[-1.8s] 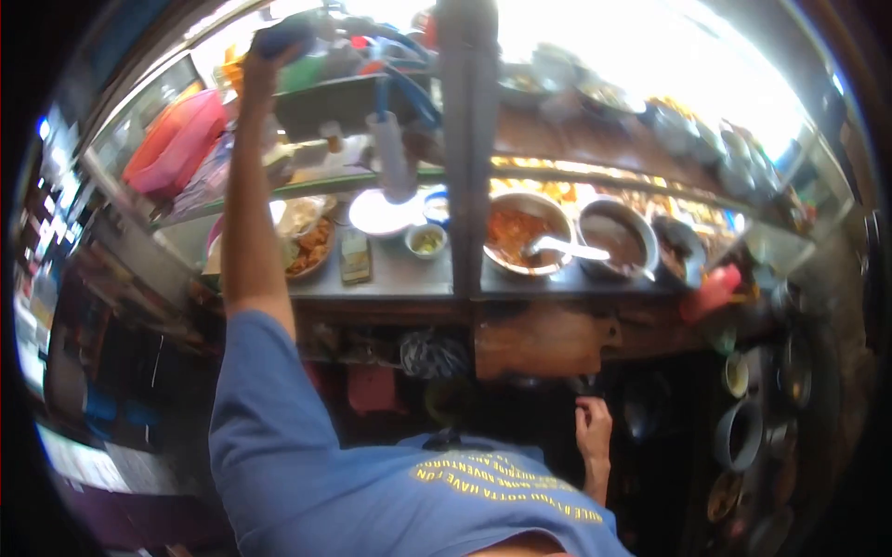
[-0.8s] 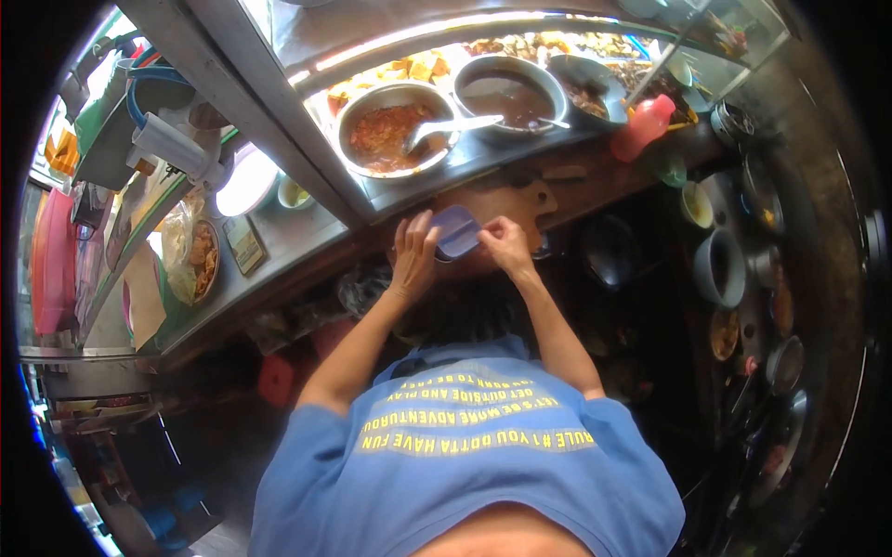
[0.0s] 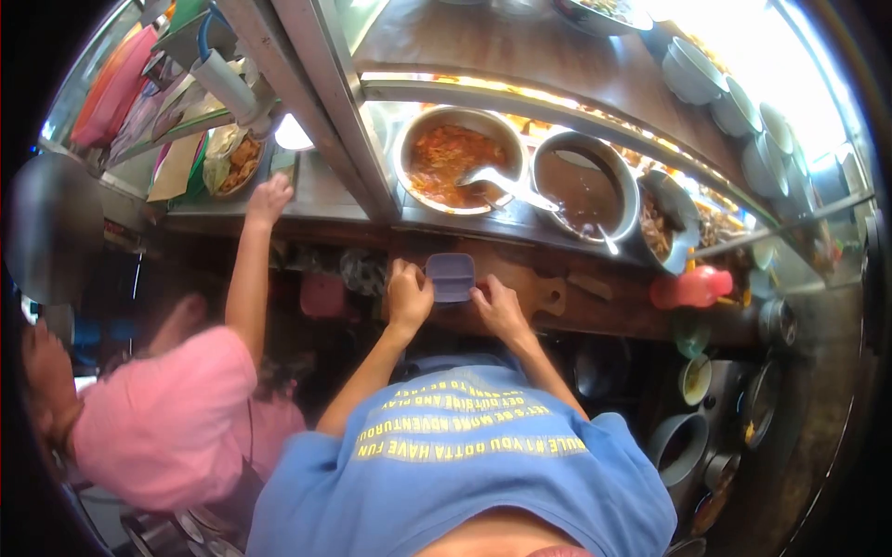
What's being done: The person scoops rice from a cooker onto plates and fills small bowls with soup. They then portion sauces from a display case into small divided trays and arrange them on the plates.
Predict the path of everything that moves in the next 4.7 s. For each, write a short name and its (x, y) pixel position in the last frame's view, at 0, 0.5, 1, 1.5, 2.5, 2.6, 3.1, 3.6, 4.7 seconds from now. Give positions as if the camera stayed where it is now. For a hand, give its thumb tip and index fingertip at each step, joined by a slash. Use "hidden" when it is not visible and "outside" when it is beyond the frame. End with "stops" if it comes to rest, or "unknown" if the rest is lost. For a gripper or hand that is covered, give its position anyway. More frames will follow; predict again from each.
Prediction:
purple divided sauce tray: (450, 277) (449, 274) (428, 276) (417, 263) (411, 240) (410, 239) (409, 240) (406, 236) (453, 228)
metal chili sauce spoon: hidden (476, 190) (468, 180) (461, 170) (459, 170) (451, 159) (441, 170) (461, 185) (494, 222)
left hand: (427, 278)/(420, 281) (428, 275)/(423, 276) (413, 291)/(404, 283) (401, 284)/(400, 266) (391, 259)/(397, 251) (390, 259)/(395, 251) (389, 260)/(394, 251) (386, 254)/(391, 246) (425, 239)/(435, 232)
right hand: (477, 288)/(481, 284) (491, 203)/(487, 197) (444, 166)/(438, 162) (456, 150)/(454, 148) (463, 147)/(460, 147) (466, 143)/(462, 144) (460, 157)/(454, 157) (492, 175)/(484, 174) (532, 230)/(524, 225)

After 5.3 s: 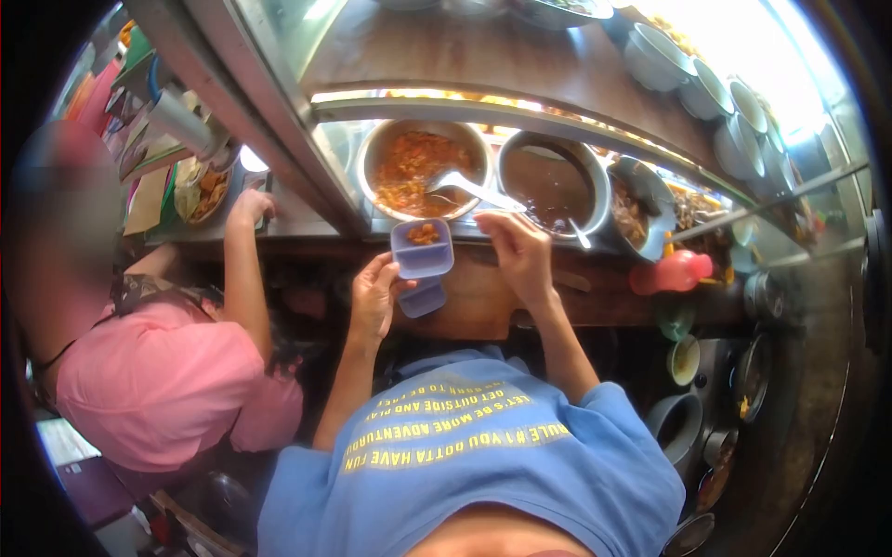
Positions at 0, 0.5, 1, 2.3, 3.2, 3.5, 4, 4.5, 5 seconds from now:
purple divided sauce tray: (422, 248) (431, 266) (486, 272) (510, 250) (515, 251) (492, 283) (485, 294) stops
purple divided sauce tray: (421, 297) (421, 297) (421, 297) (421, 297) (421, 297) (421, 297) (422, 288) (421, 288) (466, 276)
metal dark sauce spoon: (578, 233) (578, 233) (567, 225) (590, 218) (562, 260) (604, 210) (586, 217) (590, 219) (581, 222)
left hand: (397, 262)/(405, 252) (411, 279)/(419, 270) (464, 278)/(474, 270) (495, 255)/(503, 247) (499, 257)/(506, 248) (477, 287)/(484, 281) (412, 293)/(395, 281) (400, 296)/(391, 300) (438, 279)/(436, 277)
right hand: (497, 222)/(488, 214) (455, 232)/(457, 217) (575, 237)/(575, 224) (636, 220)/(628, 217) (617, 258)/(606, 255) (651, 226)/(642, 220) (623, 215)/(614, 214) (638, 222)/(629, 219) (626, 220)/(617, 217)

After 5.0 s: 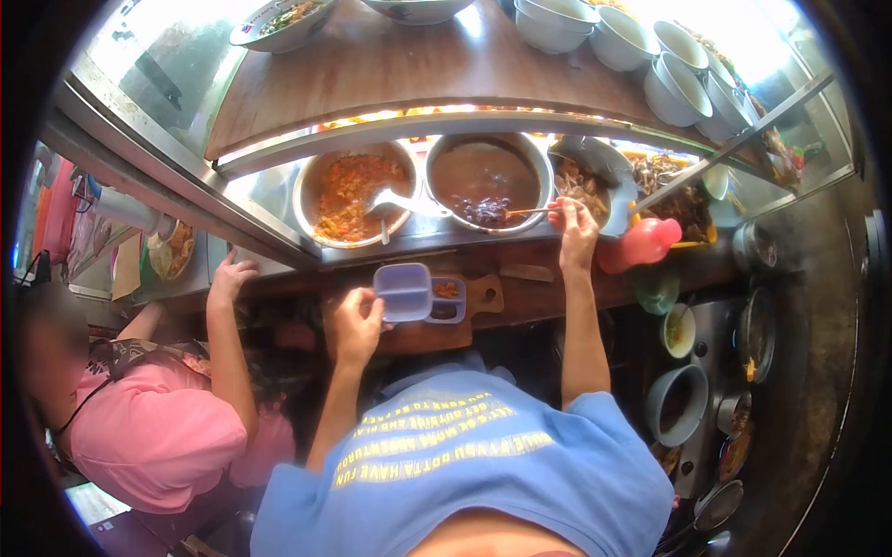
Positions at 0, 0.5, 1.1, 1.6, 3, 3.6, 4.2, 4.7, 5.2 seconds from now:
purple divided sauce tray: (403, 292) (466, 256) (472, 253) (459, 263) (332, 295) (313, 289) (316, 268) (329, 263) (320, 279)
metal chili sauce spoon: (383, 228) (383, 228) (383, 228) (383, 228) (363, 215) (369, 224) (371, 218) (362, 258) (357, 215)
metal dark sauce spoon: (524, 212) (535, 210) (510, 238) (524, 199) (507, 224) stops
left hand: (381, 298)/(379, 297) (443, 261)/(445, 257) (448, 260)/(452, 256) (433, 270)/(437, 265) (318, 314)/(321, 308) (299, 310)/(302, 303) (301, 286)/(304, 280) (312, 282)/(315, 275) (305, 299)/(308, 295)
right hand: (569, 200)/(560, 199) (588, 203)/(578, 201) (559, 235)/(549, 233) (552, 210)/(550, 197) (371, 215)/(368, 216) (396, 211)/(387, 214) (416, 203)/(405, 205) (394, 240)/(383, 245) (382, 212)/(375, 209)

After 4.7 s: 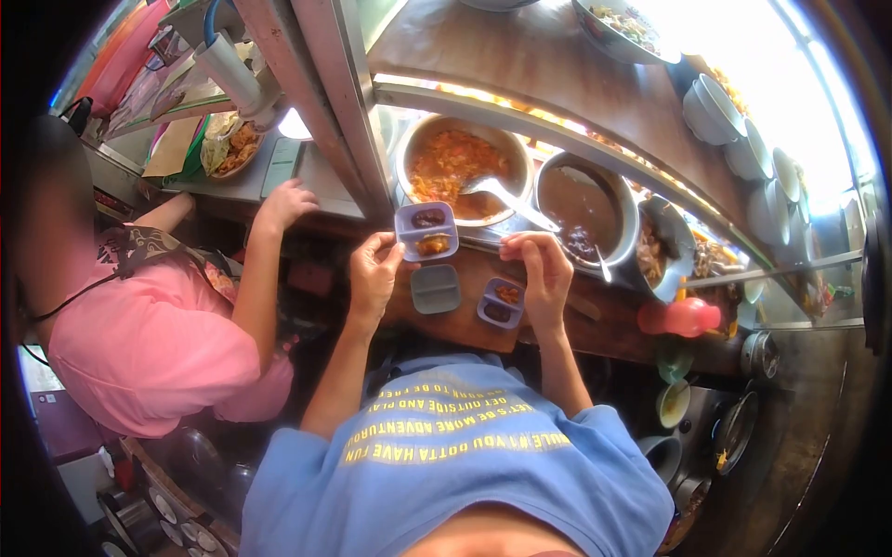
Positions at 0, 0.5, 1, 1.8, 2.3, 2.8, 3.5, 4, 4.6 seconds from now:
purple divided sauce tray: (426, 231) (406, 243) (383, 285) (409, 290) stops
gray-green divided sauce tray: (435, 288) (435, 288) (434, 288) (467, 291) (490, 294) (529, 281) (553, 276) (552, 274) (564, 268)
metal chili sauce spoon: (474, 242) (474, 197) (475, 220) stops
metal dark sauce spoon: (602, 263) (602, 263) (602, 263) (602, 263) (598, 251) (614, 253) (625, 258) (611, 257) (624, 258)
left hand: (402, 243)/(407, 237) (383, 257)/(387, 253) (364, 296)/(367, 291) (448, 293)/(451, 291) (472, 290)/(481, 294) (512, 277)/(520, 279) (532, 276)/(544, 273) (532, 275)/(544, 272) (543, 268)/(555, 266)
right hand: (526, 243)/(513, 242) (511, 208)/(504, 201) (451, 273)/(453, 262) (495, 281)/(499, 276) (607, 260)/(610, 250) (655, 259)/(643, 256) (666, 269)/(656, 264) (655, 265)/(643, 261) (672, 278)/(662, 271)

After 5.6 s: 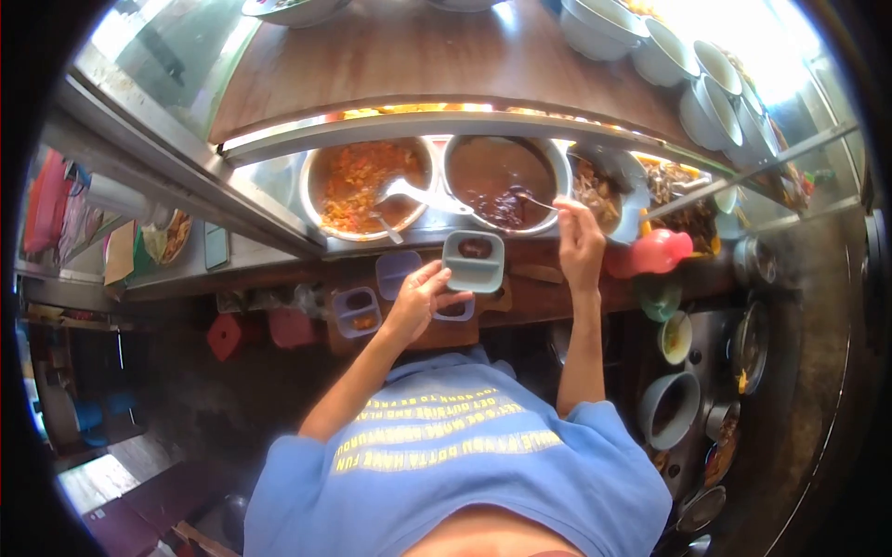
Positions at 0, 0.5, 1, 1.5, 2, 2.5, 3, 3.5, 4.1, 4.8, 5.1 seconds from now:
gray-green divided sauce tray: (472, 262) (371, 298) (327, 302) (319, 290) (316, 282) (318, 275) (319, 278) (318, 275) (316, 279) stops
metal chili sauce spoon: (389, 230) (371, 211) (366, 220) (372, 215) (373, 210) (376, 206) (363, 197) (351, 197) (361, 208) (362, 201) (372, 196)
metal dark sauce spoon: (538, 202) (534, 226) stops
left hand: (445, 269)/(459, 261) (348, 316)/(361, 302) (311, 320)/(323, 307) (302, 309)/(315, 295) (299, 300)/(312, 288) (301, 294)/(312, 280) (303, 296)/(313, 283) stops
right hand: (565, 214)/(566, 200) (383, 224)/(376, 218) (373, 213)/(369, 216) (389, 209)/(380, 209) (396, 201)/(388, 202) (387, 203)/(382, 199) (349, 182)/(347, 181) (369, 179)/(362, 182) (355, 200)/(354, 200) (382, 184)/(377, 186) (392, 183)/(385, 185)

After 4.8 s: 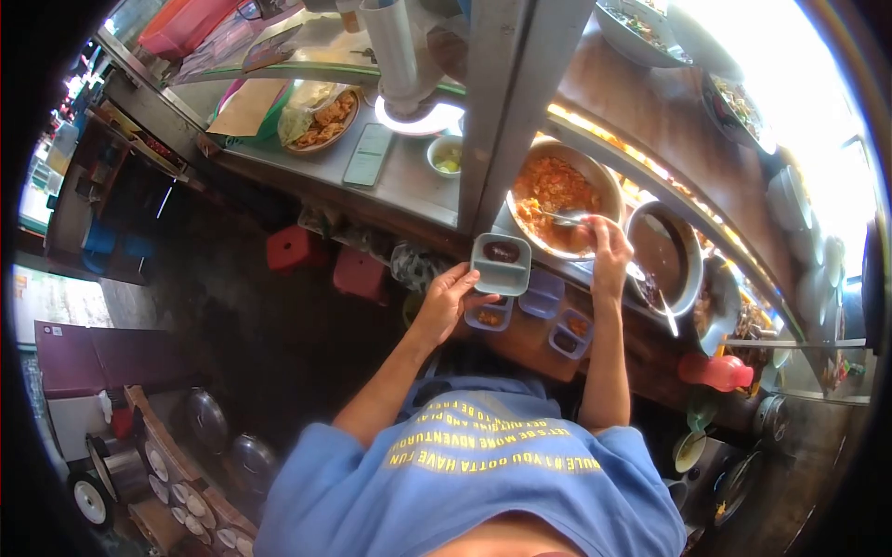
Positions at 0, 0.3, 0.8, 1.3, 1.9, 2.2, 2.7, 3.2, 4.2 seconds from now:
gray-green divided sauce tray: (502, 262) (502, 261) (507, 256) (505, 255) (514, 248) (525, 250) (514, 252) (498, 254) (520, 256)
metal chili sauce spoon: (557, 217) (567, 218) (578, 223) (560, 219) (579, 236) (567, 272) (575, 224) (559, 220) (554, 269)
right hand: (601, 220)/(592, 217) (607, 223)/(598, 220) (615, 228)/(607, 223) (604, 227)/(594, 223) (632, 253)/(621, 247) (613, 285)/(602, 282) (623, 238)/(612, 235) (594, 219)/(585, 218) (598, 271)/(588, 267)

